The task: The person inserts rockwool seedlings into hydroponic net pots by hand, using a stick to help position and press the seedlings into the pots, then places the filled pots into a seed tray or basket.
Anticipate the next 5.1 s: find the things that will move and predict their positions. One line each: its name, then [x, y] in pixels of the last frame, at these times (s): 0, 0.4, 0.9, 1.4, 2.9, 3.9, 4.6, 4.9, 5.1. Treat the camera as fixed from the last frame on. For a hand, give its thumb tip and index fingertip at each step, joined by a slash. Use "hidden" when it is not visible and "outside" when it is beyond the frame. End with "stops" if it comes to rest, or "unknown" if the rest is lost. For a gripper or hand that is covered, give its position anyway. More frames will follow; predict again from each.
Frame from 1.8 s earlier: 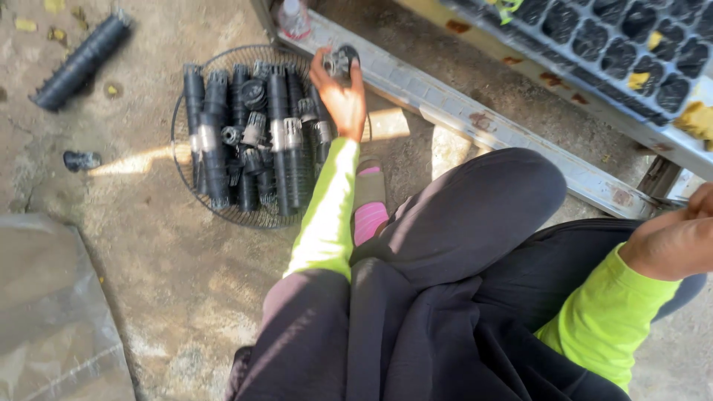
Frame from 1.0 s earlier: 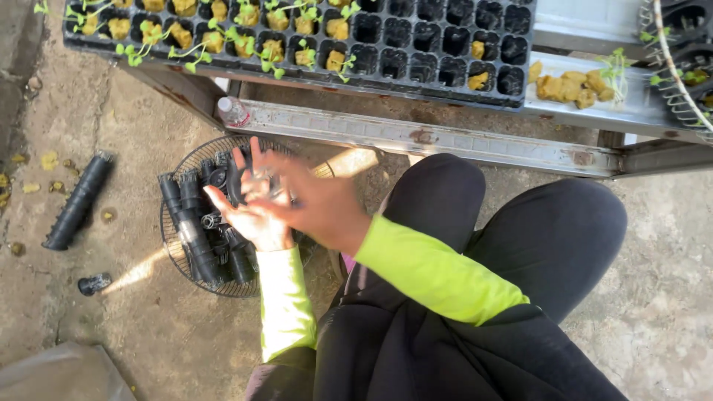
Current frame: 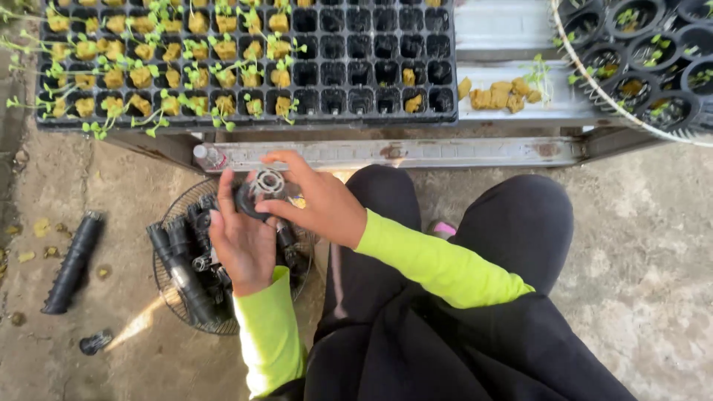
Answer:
black plastic net pot: [261, 192] [342, 128] [396, 81] [407, 93] [395, 94] stops
seedling in yellow rockwool cube: hidden outside outside outside [313, 0] hidden outside outside [404, 3]
left hand: [217, 204]/[230, 168] [358, 135]/[324, 91] [413, 99]/[398, 32] [413, 114]/[404, 25] [110, 55]/[52, 32] [115, 46]/[64, 25] [169, 31]/[122, 8] [284, 16]/outside [355, 27]/[367, 10]
right hand: [262, 207]/[262, 159] [412, 111]/[425, 50] unknown

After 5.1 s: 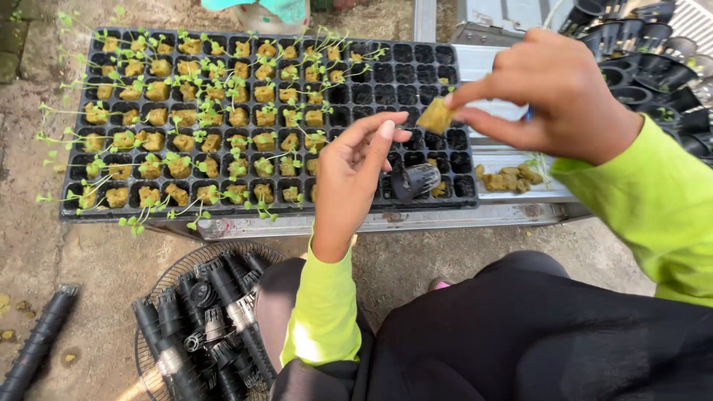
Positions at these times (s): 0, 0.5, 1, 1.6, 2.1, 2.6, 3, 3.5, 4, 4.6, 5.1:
seedling in yellow rockwool cube: [437, 116] [450, 158] [437, 140] [439, 136] [443, 136] [436, 138] [437, 129] [436, 119] [440, 106] [436, 129] [441, 127]
small blue stick: [528, 114] [562, 173] [520, 166] [508, 158] [508, 155] [503, 157] [502, 147] [493, 132] [498, 113] [492, 128] [502, 132]
left hand: [387, 130]/[396, 113] [441, 173]/[443, 146] [434, 154]/[421, 132] [430, 143]/[425, 124] [431, 147]/[426, 118] [429, 148]/[424, 125] [431, 141]/[426, 119] [426, 123]/[420, 108] [432, 112]/[428, 98] [428, 135]/[421, 117] [430, 140]/[425, 115]
right hand: [463, 113]/[457, 99] [499, 157]/[490, 148] [466, 149]/[467, 131] [462, 140]/[453, 126] [457, 140]/[456, 125] [454, 143]/[448, 128] [446, 140]/[447, 122] [447, 122]/[443, 122] [448, 112]/[445, 101] [441, 136]/[436, 120] [446, 141]/[446, 118]

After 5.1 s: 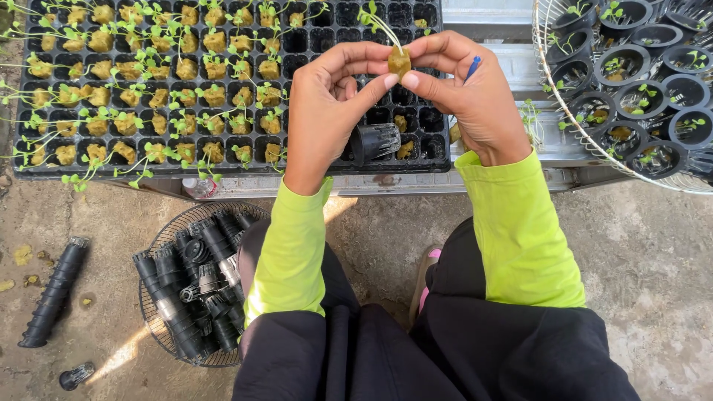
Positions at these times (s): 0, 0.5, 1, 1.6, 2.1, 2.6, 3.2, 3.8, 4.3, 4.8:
black plastic net pot: [375, 143] [375, 146] [361, 103] [361, 108] [355, 114] [358, 110] [361, 111] [363, 110] [367, 115] [374, 121]
seedling in yellow rockwool cube: [399, 62] [416, 52] [426, 67] [430, 119] [432, 105] [428, 108] [418, 116] [414, 115] stops
small blue stick: [472, 68] [484, 65] [495, 87] [497, 127] [497, 106] [487, 109] [474, 112] [466, 115] [464, 112] [467, 109]
left hand: [392, 79]/[386, 49] [380, 171]/[379, 110] [371, 121]/[351, 72] [369, 127]/[359, 82] [365, 136]/[364, 87] [363, 134]/[366, 84] [366, 135]/[366, 89] [367, 134]/[367, 91] [379, 140]/[377, 93] [387, 146]/[387, 98]
right hand: [408, 81]/[409, 53] [422, 68]/[424, 40] [432, 83]/[436, 58] [435, 131]/[424, 109] [439, 110]/[427, 96] [428, 113]/[420, 99] [416, 122]/[407, 109] [413, 128]/[404, 107] [410, 120]/[410, 97] [414, 119]/[411, 100]

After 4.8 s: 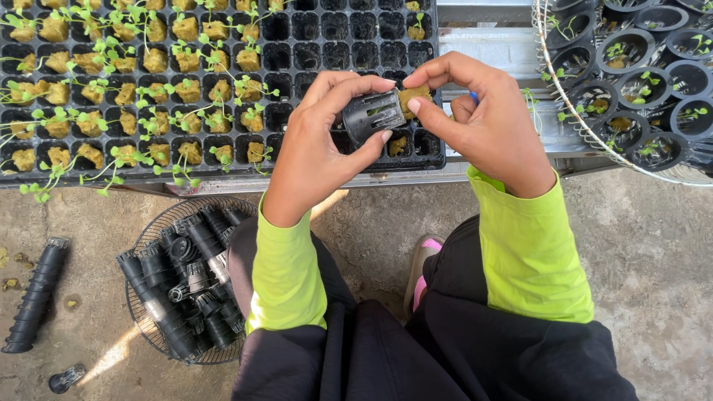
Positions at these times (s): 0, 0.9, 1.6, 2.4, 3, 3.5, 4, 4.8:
black plastic net pot: [372, 115] [367, 105] [370, 105] [366, 106] [364, 102] [359, 102] stops
seedling in yellow rockwool cube: [414, 100] [412, 99] [414, 101] [409, 104] [406, 100] [399, 93] [396, 100] [396, 99]
small blue stick: [474, 97] [469, 104] [473, 101] [460, 124] [461, 115] [451, 116] [450, 120] [449, 125]
left hand: [386, 138]/[386, 85] [377, 121]/[368, 81] [376, 118]/[363, 76] [366, 112]/[362, 77] [364, 109]/[360, 74] [358, 105]/[357, 71] [353, 102]/[358, 75] [349, 96]/[359, 78]
right hand: [416, 108]/[413, 87] [410, 117]/[409, 90] [409, 115]/[410, 101] [410, 122]/[410, 95] [404, 120]/[407, 93] [402, 118]/[402, 79] [399, 115]/[402, 85] [403, 114]/[402, 88]

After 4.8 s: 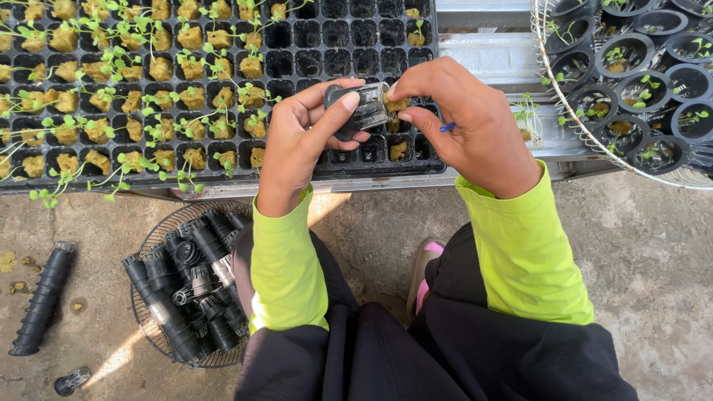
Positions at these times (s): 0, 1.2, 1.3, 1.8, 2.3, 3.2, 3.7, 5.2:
black plastic net pot: [356, 108] [355, 103] [355, 104] [358, 105] [356, 106] [353, 97] [362, 100] [372, 99]
seedling in yellow rockwool cube: [396, 101] [393, 99] [393, 103] [393, 103] [393, 105] [390, 96] [384, 95] [367, 104]
small blue stick: [448, 127] [453, 119] [451, 124] [453, 119] [445, 116] [455, 110] [459, 98] [405, 153]
left hand: [350, 99]/[359, 82] [352, 99]/[352, 71] [350, 99]/[353, 74] [354, 105]/[354, 74] [356, 109]/[351, 70] [354, 109]/[345, 61] [378, 124]/[316, 41] [379, 114]/[348, 117]
right hand: [402, 116]/[401, 91] [401, 115]/[397, 81] [402, 118]/[395, 90] [396, 113]/[398, 87] [394, 115]/[399, 93] [399, 104]/[397, 77] [405, 95]/[399, 71] [381, 116]/[377, 83]

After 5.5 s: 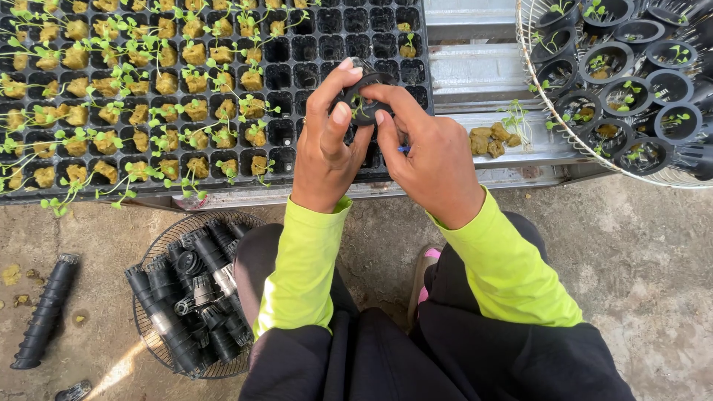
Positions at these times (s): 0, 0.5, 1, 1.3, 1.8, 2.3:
black plastic net pot: [369, 99] [374, 101] [373, 98] [374, 97] [363, 82] [440, 98]
seedling in yellow rockwool cube: [363, 107] [370, 106] [370, 102] [370, 96] [369, 92] [435, 98]
small blue stick: [404, 148] [411, 140] [413, 135] [420, 131] [458, 119] [496, 107]
left hand: [376, 116]/[345, 109] [375, 113]/[359, 105] [379, 115]/[352, 104] [385, 117]/[338, 93] [368, 117]/[261, 44] [432, 129]/[368, 38]
right hand: [380, 115]/[370, 92] [377, 107]/[376, 91] [378, 105]/[379, 95] [382, 100]/[380, 87] [431, 83]/[421, 31] [432, 130]/[440, 72]

